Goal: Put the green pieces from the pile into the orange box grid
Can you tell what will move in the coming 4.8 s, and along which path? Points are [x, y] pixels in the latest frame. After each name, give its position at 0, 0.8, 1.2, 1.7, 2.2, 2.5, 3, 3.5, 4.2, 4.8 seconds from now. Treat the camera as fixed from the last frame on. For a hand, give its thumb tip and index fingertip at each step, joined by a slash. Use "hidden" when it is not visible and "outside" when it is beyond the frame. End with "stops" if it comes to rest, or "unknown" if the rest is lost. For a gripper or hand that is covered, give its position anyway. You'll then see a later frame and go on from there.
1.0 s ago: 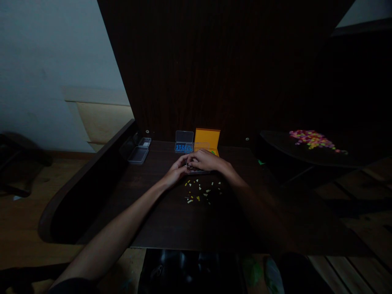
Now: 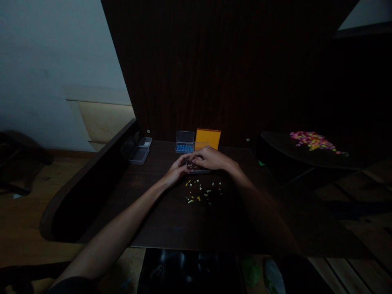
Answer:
right hand: [195, 161]/[190, 162] [192, 194]/[187, 195] [191, 195]/[189, 197] [189, 195]/[189, 195] [187, 195]/[187, 193] [187, 195]/[187, 193] [188, 196]/[188, 194] [186, 196]/[185, 193] [197, 170]/[195, 169] [195, 163]/[195, 164]

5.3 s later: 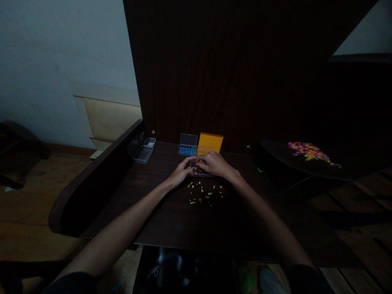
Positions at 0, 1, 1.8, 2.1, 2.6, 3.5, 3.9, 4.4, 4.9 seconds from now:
right hand: [198, 164]/[197, 163] [201, 166]/[195, 168] [192, 201]/[190, 201] [190, 201]/[189, 201] [189, 199]/[189, 198] [206, 166]/[207, 168] [206, 167]/[204, 169] [209, 169]/[201, 168] [208, 189]/[203, 189]

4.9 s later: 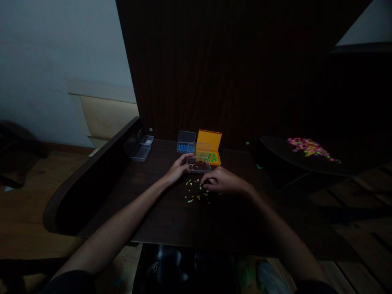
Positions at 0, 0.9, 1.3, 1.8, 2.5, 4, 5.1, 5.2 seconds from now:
right hand: [206, 186]/[201, 186] [200, 191]/[199, 192] [199, 199]/[196, 198] [196, 194]/[196, 195] [198, 163]/[197, 164] [200, 166]/[195, 168] [193, 195]/[191, 197] [193, 196]/[190, 197]

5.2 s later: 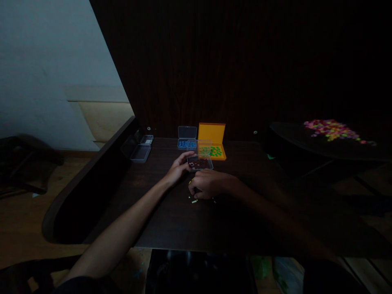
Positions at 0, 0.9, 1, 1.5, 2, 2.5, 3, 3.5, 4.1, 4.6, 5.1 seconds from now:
right hand: [197, 196]/[194, 197] [201, 164]/[200, 163] [201, 162]/[200, 162] [200, 169]/[195, 171] [199, 171]/[194, 171] [202, 167]/[194, 169] [202, 167]/[195, 170] [202, 168]/[195, 171] [203, 167]/[194, 170] [204, 177]/[201, 181] [200, 197]/[198, 201]

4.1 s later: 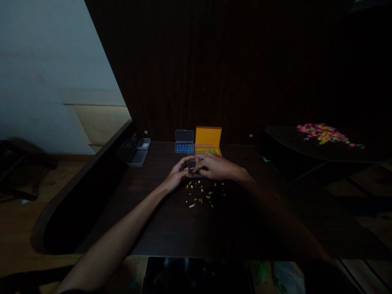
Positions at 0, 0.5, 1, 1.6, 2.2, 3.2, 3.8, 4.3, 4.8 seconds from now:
clear plastic box with dark red pieces: [197, 169] [195, 167] [197, 165] [197, 164] [199, 169] [200, 165] [194, 159] [174, 146] [161, 147]
left hand: [190, 176]/[195, 158] [189, 174]/[193, 158] [188, 173]/[191, 157] [188, 173]/[192, 157] [192, 177]/[196, 159] [192, 175]/[194, 156] [184, 166]/[186, 153] [173, 158]/[169, 147] [168, 153]/[159, 145]
right hand: [200, 171]/[192, 174] [202, 181]/[198, 185] [198, 202]/[195, 206] [198, 192]/[197, 196] [198, 167]/[197, 164] [217, 160]/[209, 158] [225, 170]/[218, 169] stops

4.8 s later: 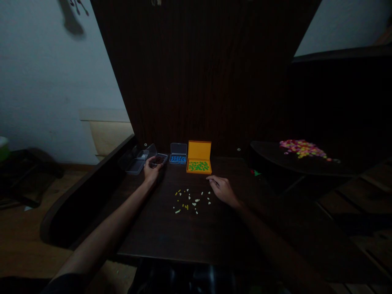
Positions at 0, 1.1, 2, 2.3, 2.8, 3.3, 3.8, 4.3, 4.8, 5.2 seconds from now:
empty clear plastic box: [132, 164] [132, 164] [131, 164] [130, 166] [163, 154] [196, 169] [192, 171] [180, 165] [181, 167] [182, 168]
left hand: [163, 163]/[156, 156] [168, 162]/[161, 158] [141, 172]/[137, 174] [140, 174]/[138, 177] [164, 171]/[163, 172] [185, 181]/[187, 180] [186, 183]/[186, 167] [181, 176]/[175, 160] [183, 179]/[177, 164] [184, 179]/[178, 164]
right hand: [211, 181]/[205, 180] [210, 182]/[205, 182] [210, 183]/[204, 182] [210, 183]/[204, 182] [210, 180]/[205, 179] [204, 182]/[205, 168] [202, 181]/[203, 170] [191, 194]/[187, 190] [196, 200]/[191, 201] [195, 208]/[186, 210]

